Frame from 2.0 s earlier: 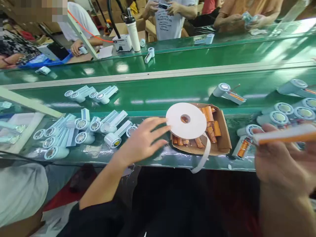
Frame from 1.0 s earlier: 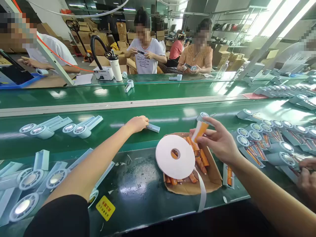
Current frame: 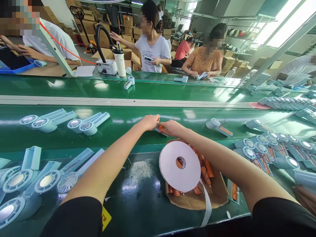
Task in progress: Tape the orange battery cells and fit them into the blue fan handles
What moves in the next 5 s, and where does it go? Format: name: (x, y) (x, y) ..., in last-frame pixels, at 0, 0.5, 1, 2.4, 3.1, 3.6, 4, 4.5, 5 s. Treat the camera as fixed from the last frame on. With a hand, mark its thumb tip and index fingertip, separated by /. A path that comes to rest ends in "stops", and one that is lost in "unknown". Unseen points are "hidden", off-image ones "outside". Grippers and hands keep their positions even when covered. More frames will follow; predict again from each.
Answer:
white tape roll: (180, 165) (181, 163) (162, 153) (168, 195) (179, 166) stops
light blue fan housing: (158, 128) (184, 130) stops
light blue fan housing: (92, 206) (92, 206) (92, 206) (92, 206) (92, 206) (92, 206) (114, 178) (164, 127) (164, 126)
orange battery cell: (162, 128) (193, 139) stops
orange battery cell: hidden hidden hidden (236, 222) (282, 193) (273, 203) (267, 209) (205, 129) (170, 126)
left hand: (157, 122)/(157, 122) (179, 166)/(181, 147) (163, 180)/(167, 160) (162, 218)/(172, 206) (176, 196)/(171, 166) (84, 196)/(91, 184) (111, 179)/(112, 173) (158, 127)/(158, 128) (164, 122)/(163, 124)
right hand: (160, 132)/(157, 129) (199, 157)/(206, 166) (190, 224)/(193, 220) (210, 217)/(204, 200) (264, 182)/(270, 176) unknown

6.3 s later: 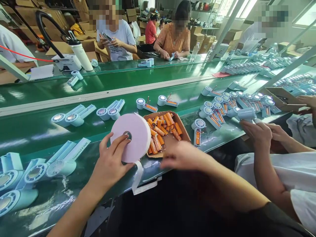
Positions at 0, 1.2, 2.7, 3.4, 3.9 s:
white tape roll: (130, 137) (145, 153) (153, 154) (152, 136) (152, 136)
light blue fan housing: (116, 110) (116, 110) (116, 110) (136, 103) (145, 110)
orange battery cell: hidden (176, 138) (186, 140) (202, 133) (167, 101)
left hand: (134, 156)/(131, 140) (138, 170)/(146, 156) (159, 172)/(159, 157) (143, 108)/(140, 107) (146, 112)/(147, 113)
right hand: (162, 160)/(168, 160) (182, 133)/(177, 123) (184, 134)/(184, 129) (201, 135)/(206, 124) (165, 107)/(166, 98)

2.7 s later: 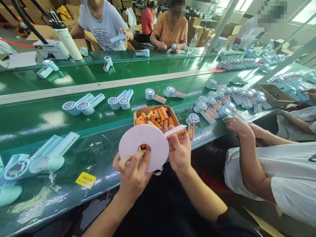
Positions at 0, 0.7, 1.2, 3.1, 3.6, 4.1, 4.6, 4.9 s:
white tape roll: (144, 148) (144, 130) (144, 130) (144, 130) (126, 133) (121, 142) (133, 149) (131, 148)
light blue fan housing: (126, 100) (128, 96) (137, 103) (168, 94) stops
orange battery cell: (177, 134) (193, 127) (160, 95) (173, 96) stops
orange battery cell: hidden hidden hidden hidden hidden hidden (162, 129) (158, 139)
left hand: (151, 166)/(150, 152) (136, 102)/(133, 101) (139, 106)/(140, 108) unknown
right hand: (175, 128)/(176, 123) (193, 129)/(198, 118) (157, 100)/(158, 91) (168, 100)/(169, 106) (148, 172)/(155, 174) (149, 117)/(152, 118) (164, 134)/(169, 131) (159, 147)/(161, 138)

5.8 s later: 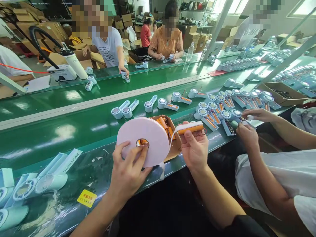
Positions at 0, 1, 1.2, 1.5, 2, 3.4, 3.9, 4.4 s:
white tape roll: (143, 142) (152, 149) (152, 149) (152, 149) (152, 149) (136, 142) (113, 163) hidden
light blue fan housing: (150, 104) (154, 101) (151, 106) (104, 128) (109, 129) stops
orange battery cell: (190, 129) (201, 136) (208, 131) (133, 105) (102, 125) (117, 129) stops
left hand: (149, 160)/(147, 147) (161, 108)/(158, 103) (148, 113)/(148, 111) (103, 132)/(106, 132) (110, 128)/(112, 128) (137, 164)/(139, 145) (115, 176)/(109, 169) unknown
right hand: (186, 130)/(189, 125) (201, 140)/(206, 129) (206, 134)/(214, 123) (147, 112)/(150, 99) (114, 126)/(109, 123) (155, 178)/(158, 176) (139, 204)/(142, 189) (153, 140)/(150, 132)

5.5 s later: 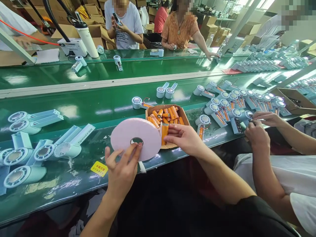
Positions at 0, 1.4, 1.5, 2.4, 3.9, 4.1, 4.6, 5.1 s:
white tape roll: (136, 140) (112, 148) (112, 148) (112, 148) (109, 146) (109, 147) (130, 140) (139, 138)
light blue fan housing: (171, 91) (147, 90) (129, 96) (128, 108) (142, 101) stops
orange battery cell: (165, 134) (227, 109) (213, 97) (132, 104) (149, 102) stops
orange battery cell: hidden hidden hidden hidden hidden hidden (174, 129) (169, 134)
left hand: (133, 156)/(142, 143) (137, 99)/(143, 94) (121, 106)/(128, 101) (127, 111)/(129, 111) (107, 163)/(111, 149) (108, 166)/(110, 147) (134, 158)/(134, 144) (140, 154)/(145, 141)
right hand: (161, 140)/(163, 135) (225, 115)/(230, 108) (210, 104)/(215, 96) (136, 109)/(131, 105) (164, 119)/(157, 115) (159, 115)/(156, 114) (173, 125)/(167, 116) (165, 140)/(170, 130)

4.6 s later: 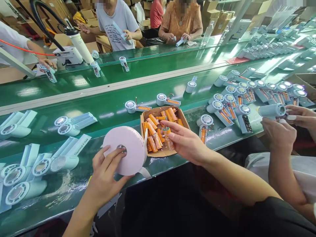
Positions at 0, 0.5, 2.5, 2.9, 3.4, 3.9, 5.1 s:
white tape roll: (123, 150) (133, 148) (102, 157) stops
light blue fan housing: (191, 85) (191, 85) hidden (123, 106) (128, 106) (131, 104) (141, 104)
orange battery cell: (168, 137) (162, 143) (214, 131) (136, 98) (139, 105) hidden hidden
left hand: (129, 168)/(127, 154) (135, 164)/(138, 151) unknown
right hand: (165, 134)/(160, 122) (157, 151)/(164, 138) (213, 135)/(218, 123) (135, 101)/(133, 95) (140, 108)/(136, 106) (138, 111)/(138, 111) (150, 103)/(146, 104)

